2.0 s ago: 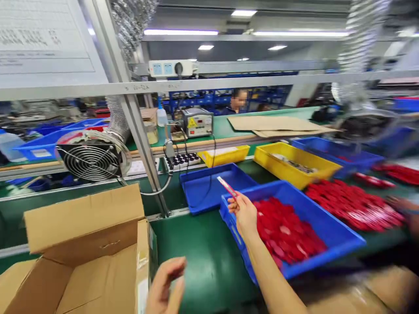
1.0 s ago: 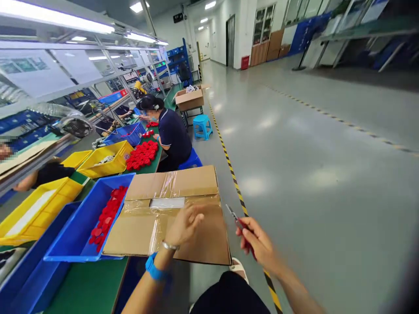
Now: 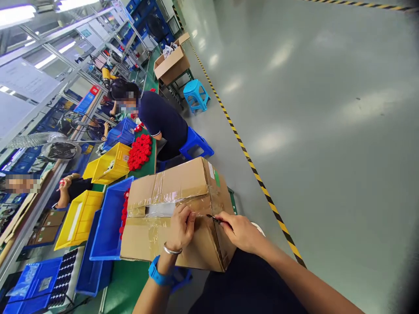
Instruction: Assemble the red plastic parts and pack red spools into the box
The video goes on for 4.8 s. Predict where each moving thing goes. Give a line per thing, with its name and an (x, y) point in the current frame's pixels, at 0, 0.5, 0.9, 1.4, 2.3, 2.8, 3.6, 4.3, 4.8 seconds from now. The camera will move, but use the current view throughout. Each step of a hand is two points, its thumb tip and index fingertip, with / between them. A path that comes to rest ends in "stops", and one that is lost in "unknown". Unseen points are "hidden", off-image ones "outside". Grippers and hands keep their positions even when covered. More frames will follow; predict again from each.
red utility knife: (218, 220) (223, 188) (220, 185) (222, 189) (237, 201) (181, 213) (129, 223) (121, 199) (123, 209)
taped cardboard box of red spools: (175, 215) (181, 219) (184, 224) (184, 225) (184, 226) (175, 214) (134, 229) (122, 230) (127, 225)
left hand: (193, 210)/(193, 220) (198, 186)/(205, 182) (200, 177)/(208, 181) (195, 179)/(205, 181) (192, 192)/(197, 188) (124, 242)/(126, 242) (126, 239)/(128, 240) (115, 237)/(118, 235) (118, 220)/(122, 211)
right hand: (220, 220)/(213, 218) (228, 192)/(223, 189) (224, 187)/(220, 187) (225, 190)/(220, 190) (235, 207)/(231, 206) unknown

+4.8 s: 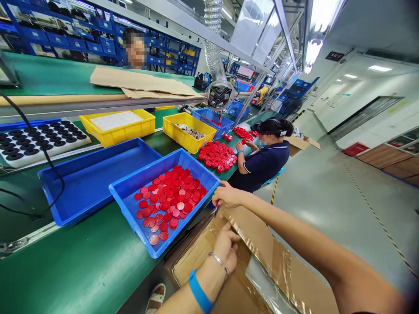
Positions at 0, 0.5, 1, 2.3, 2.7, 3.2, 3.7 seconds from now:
red utility knife: (217, 208) (233, 238) (269, 310) hidden hidden hidden hidden
taped cardboard box of red spools: (252, 266) (260, 290) (220, 239) stops
left hand: (240, 238)/(238, 225) (265, 255)/(247, 218) outside/(249, 289) unknown
right hand: (222, 202)/(218, 208) (250, 177)/(243, 174) outside/(252, 304) unknown

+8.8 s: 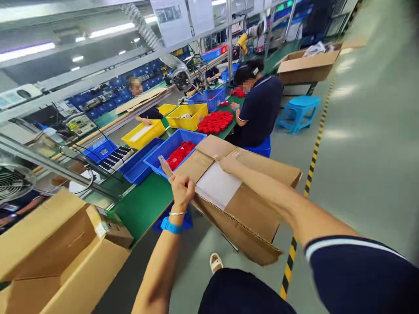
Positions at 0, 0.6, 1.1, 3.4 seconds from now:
taped cardboard box of red spools: (232, 199) (237, 195) (244, 197) (238, 223)
left hand: (189, 181)/(186, 191) (180, 200)/(184, 205) (187, 192)/(192, 200) (178, 244)/(166, 236)
right hand: (213, 166)/(215, 161) (255, 152)/(259, 148) (264, 168)/(267, 174) unknown

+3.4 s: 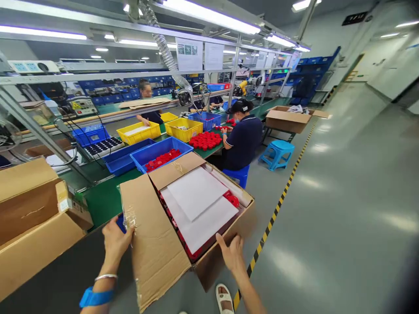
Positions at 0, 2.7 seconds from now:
taped cardboard box of red spools: (193, 222) (203, 213)
white foam sheets: (198, 202) outside
left hand: (135, 223)/(128, 215) (7, 239)/outside

